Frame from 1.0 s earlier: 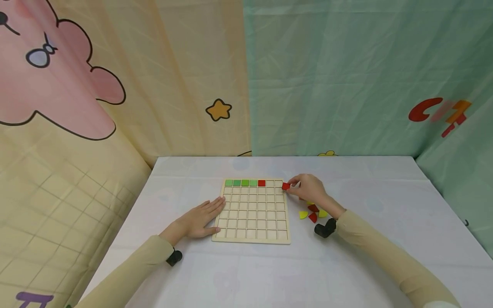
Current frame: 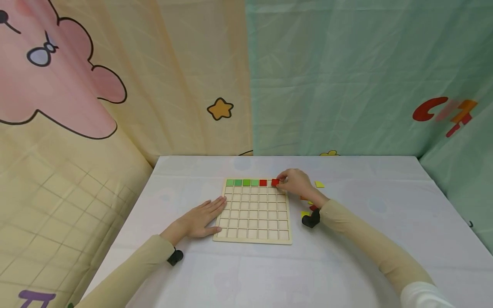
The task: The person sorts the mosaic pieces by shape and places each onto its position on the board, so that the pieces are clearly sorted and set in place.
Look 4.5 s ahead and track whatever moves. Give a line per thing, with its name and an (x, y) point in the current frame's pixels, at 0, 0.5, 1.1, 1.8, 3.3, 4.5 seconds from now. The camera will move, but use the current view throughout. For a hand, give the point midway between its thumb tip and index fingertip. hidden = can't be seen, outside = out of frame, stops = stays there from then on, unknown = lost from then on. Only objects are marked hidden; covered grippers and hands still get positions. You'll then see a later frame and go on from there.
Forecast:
right hand: (276, 184) (273, 183) (272, 183) (279, 183) (306, 193) (306, 199)

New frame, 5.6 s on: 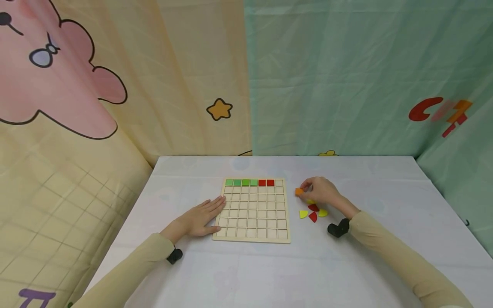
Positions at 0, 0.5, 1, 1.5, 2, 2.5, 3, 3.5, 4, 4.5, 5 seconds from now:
orange square tile: (299, 192) (295, 188) (289, 184) (284, 182) (280, 182) stops
right hand: (300, 194) (296, 190) (289, 186) (284, 184) (280, 184) (279, 184) (279, 184) (281, 183) (289, 184) (300, 188) (310, 192)

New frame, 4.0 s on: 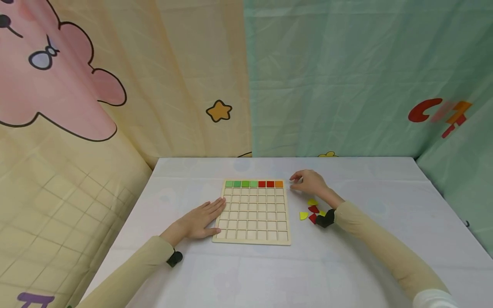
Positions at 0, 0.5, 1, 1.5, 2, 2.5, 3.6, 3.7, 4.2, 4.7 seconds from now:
right hand: (289, 185) (300, 190) (310, 193) (313, 199) (311, 204) (307, 209) (301, 217) stops

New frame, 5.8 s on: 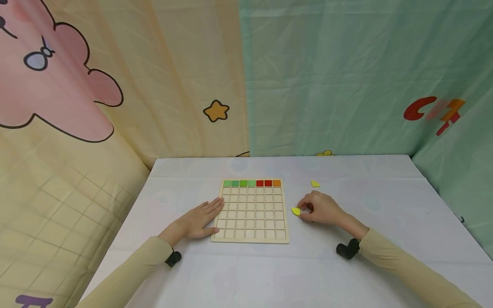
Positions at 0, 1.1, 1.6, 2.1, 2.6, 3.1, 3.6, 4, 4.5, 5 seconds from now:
yellow quarter-circle tile: (296, 211) (273, 200) (260, 194) (248, 192) (242, 190) (234, 189) (231, 189) (227, 189) stops
right hand: (298, 214) (274, 202) (261, 196) (248, 193) (242, 192) (234, 191) (230, 191) (227, 191) stops

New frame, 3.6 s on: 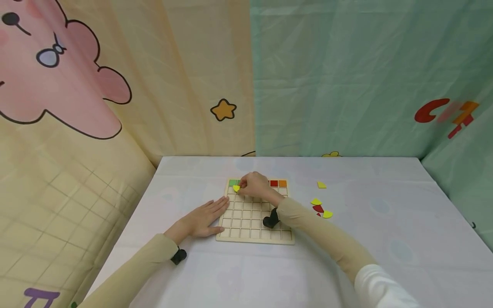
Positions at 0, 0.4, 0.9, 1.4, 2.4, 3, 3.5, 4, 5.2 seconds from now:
right hand: (236, 191) (232, 191) (231, 190) (231, 189) (235, 186) (243, 181) (257, 183) (272, 178) (315, 184)

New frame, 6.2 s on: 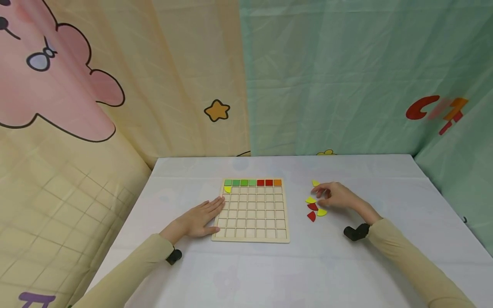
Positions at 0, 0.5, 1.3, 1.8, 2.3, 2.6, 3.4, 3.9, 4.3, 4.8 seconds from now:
yellow quarter-circle tile: (310, 200) (310, 200) (311, 200) (313, 200) (312, 198) (309, 197) (291, 199) (272, 195) (262, 194) (249, 190)
right hand: (315, 200) (313, 201) (315, 203) (315, 203) (315, 201) (311, 200) (292, 201) (273, 198) (262, 196) (249, 192)

